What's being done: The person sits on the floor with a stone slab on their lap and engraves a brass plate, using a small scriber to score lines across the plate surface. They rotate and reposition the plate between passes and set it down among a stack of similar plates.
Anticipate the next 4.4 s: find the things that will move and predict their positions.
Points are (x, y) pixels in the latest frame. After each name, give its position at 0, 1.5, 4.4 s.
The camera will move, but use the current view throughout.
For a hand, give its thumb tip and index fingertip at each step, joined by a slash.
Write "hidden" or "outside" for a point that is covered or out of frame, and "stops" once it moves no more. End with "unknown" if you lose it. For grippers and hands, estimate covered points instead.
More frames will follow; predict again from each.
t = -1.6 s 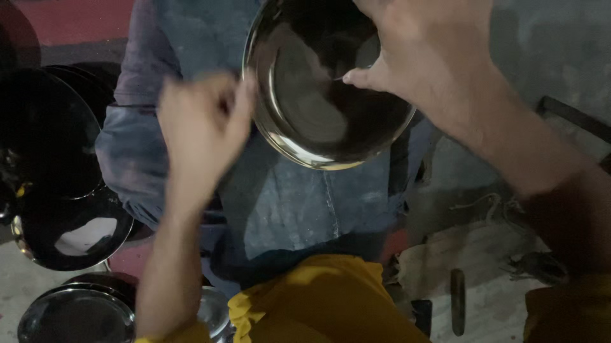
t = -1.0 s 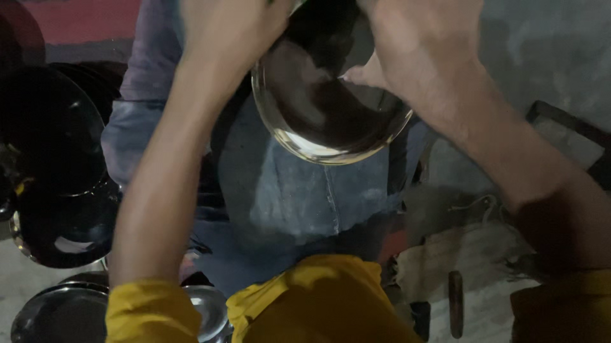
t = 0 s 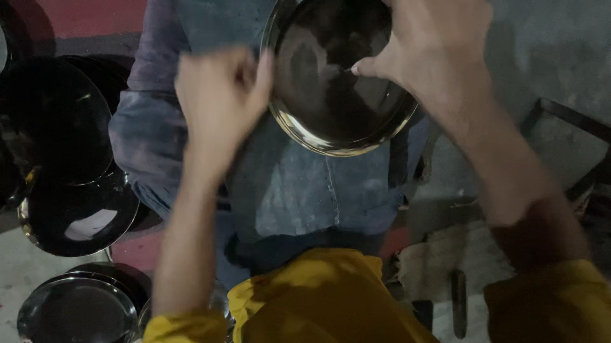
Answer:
shiny brass plate with scalloped rim: (346, 67) (194, 310) (206, 297)
shiny brass plate with scalloped rim: (78, 314) (78, 314) outside
shiny brass plate with scalloped rim: (103, 270) (103, 270) outside
dark metal divider scriber: (349, 70) (492, 66) (443, 7)
left hand: (280, 48)/(259, 74) (176, 288)/(162, 274) outside
right hand: (359, 67)/outside (464, 77)/(493, 43) (401, 6)/outside

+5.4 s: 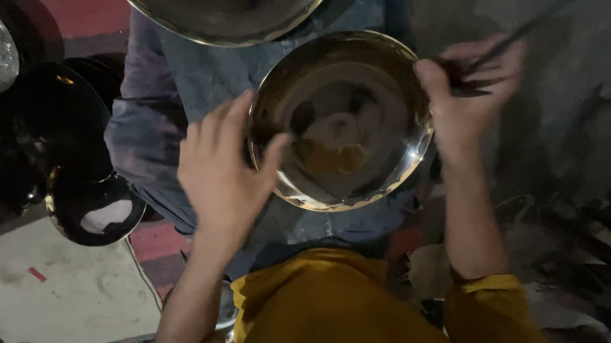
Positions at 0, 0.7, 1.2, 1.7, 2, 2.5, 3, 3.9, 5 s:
shiny brass plate with scalloped rim: (340, 121) (334, 143) (334, 140) (338, 139) (340, 139) (336, 141) (329, 142) stops
dark metal divider scriber: (477, 69) (477, 115) (403, 187) (393, 181) (394, 181) (385, 184) (345, 173) (355, 155) (353, 159)
left hand: (289, 141)/(250, 91) (330, 153)/(277, 80) (331, 164)/(250, 104) (327, 164)/(252, 111) (328, 165)/(255, 111) (332, 161)/(275, 109) (330, 175)/(334, 161) (323, 158)/(327, 157) (327, 158)/(327, 155)
right hand: (426, 68)/(466, 56) (420, 143)/(470, 97) (372, 191)/(413, 138) (365, 186)/(397, 134) (366, 185)/(399, 132) (357, 185)/(385, 128) (342, 194)/(343, 130) (475, 120)/(505, 115) (475, 103)/(487, 91)

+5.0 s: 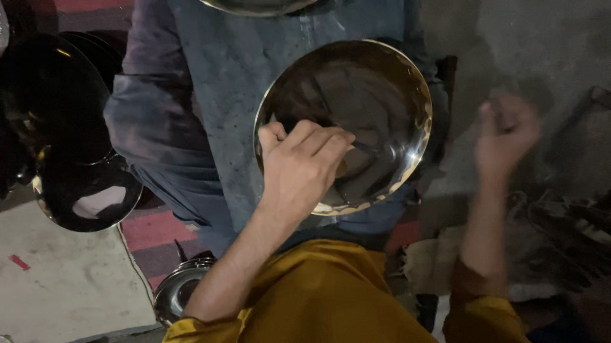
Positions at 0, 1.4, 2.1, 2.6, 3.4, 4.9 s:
shiny brass plate with scalloped rim: (343, 127) (339, 128) (338, 126) (341, 123) (342, 121) (137, 297)
dark metal divider scriber: (372, 145) (369, 134) (358, 133) (354, 130) hidden hidden
left hand: (345, 144)/(346, 140) (267, 140)/(262, 145) (263, 141)/(246, 155) (323, 46)/(300, 45) unknown
right hand: (487, 99)/(500, 88) (356, 142)/(369, 62) (356, 135)/(379, 55) (357, 133)/(385, 52) (359, 133)/(381, 52) outside

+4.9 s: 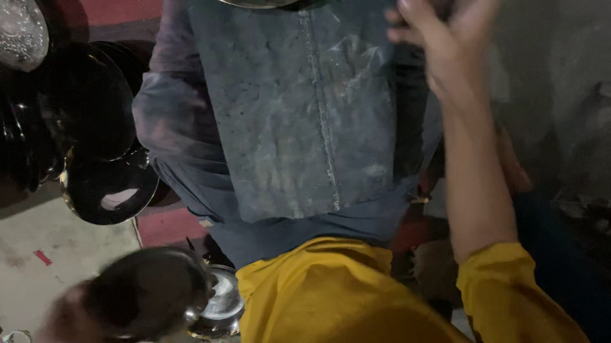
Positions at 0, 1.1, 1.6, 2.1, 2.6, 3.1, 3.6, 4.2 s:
shiny brass plate with scalloped rim: (148, 291) (203, 294) stops
shiny brass plate with scalloped rim: (260, 3) (356, 99) (348, 100) (353, 89) (357, 95) (356, 83) (355, 81) (354, 78)
dark metal divider scriber: hidden (510, 101) (489, 113) (504, 111) (449, 151) (415, 129) (412, 126) (406, 128)
right hand: outside (455, 110)/(505, 76) (432, 119)/(469, 111) (455, 118)/(485, 104) (414, 156)/(469, 100) (387, 138)/(421, 73) (387, 138)/(418, 73) (383, 142)/(410, 72)

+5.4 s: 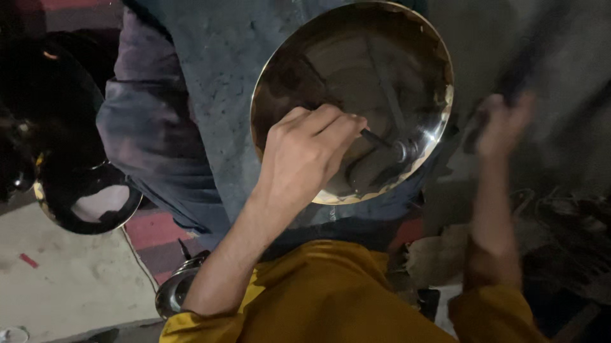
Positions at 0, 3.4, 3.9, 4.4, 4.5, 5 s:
shiny brass plate with scalloped rim: (351, 103) (349, 113) (343, 125) (343, 126) stops
dark metal divider scriber: (390, 133) (359, 125) (356, 124) (355, 128) (356, 127) (471, 131)
right hand: (488, 88)/(536, 76) (367, 120)/(383, 36) (372, 118)/(399, 50) (368, 119)/(394, 48) (369, 120)/(402, 45) (430, 135)/(487, 79)

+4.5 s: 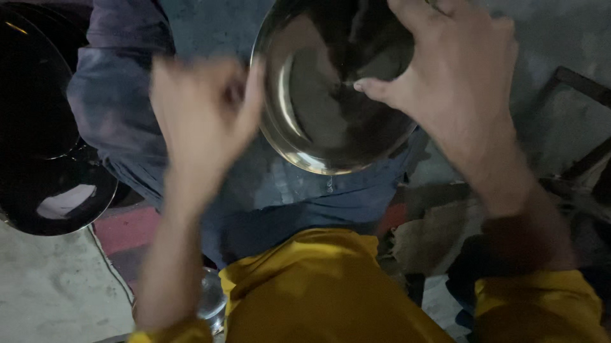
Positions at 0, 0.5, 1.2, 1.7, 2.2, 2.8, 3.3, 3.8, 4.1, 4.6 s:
shiny brass plate with scalloped rim: (342, 78) (348, 70) (355, 81) (346, 88) (110, 269) (189, 292) stops
shiny brass plate with scalloped rim: (55, 191) (55, 191) (55, 191) (55, 191) (55, 191) (55, 191) (52, 198) (210, 123) (351, 56) (348, 62)
dark metal divider scriber: (352, 85) (457, 87) hidden hidden (483, 92) (494, 87) (506, 90) (420, 113) (474, 74) (498, 73)
left hand: (265, 67)/(244, 100) (272, 141)/(245, 107) (253, 153)/(224, 101) (249, 156)/(224, 114) (32, 282)/(10, 271) (129, 273)/(121, 269) (39, 234)/(22, 234) unknown
right hand: (364, 79)/outside (419, 96)/(469, 37) (466, 114)/(481, 102) (480, 134)/(487, 130) (461, 110)/(460, 114) (469, 94)/(478, 90) (463, 86)/(485, 79) (380, 120)/(401, 95) (418, 81)/(454, 78) (443, 85)/(476, 70)

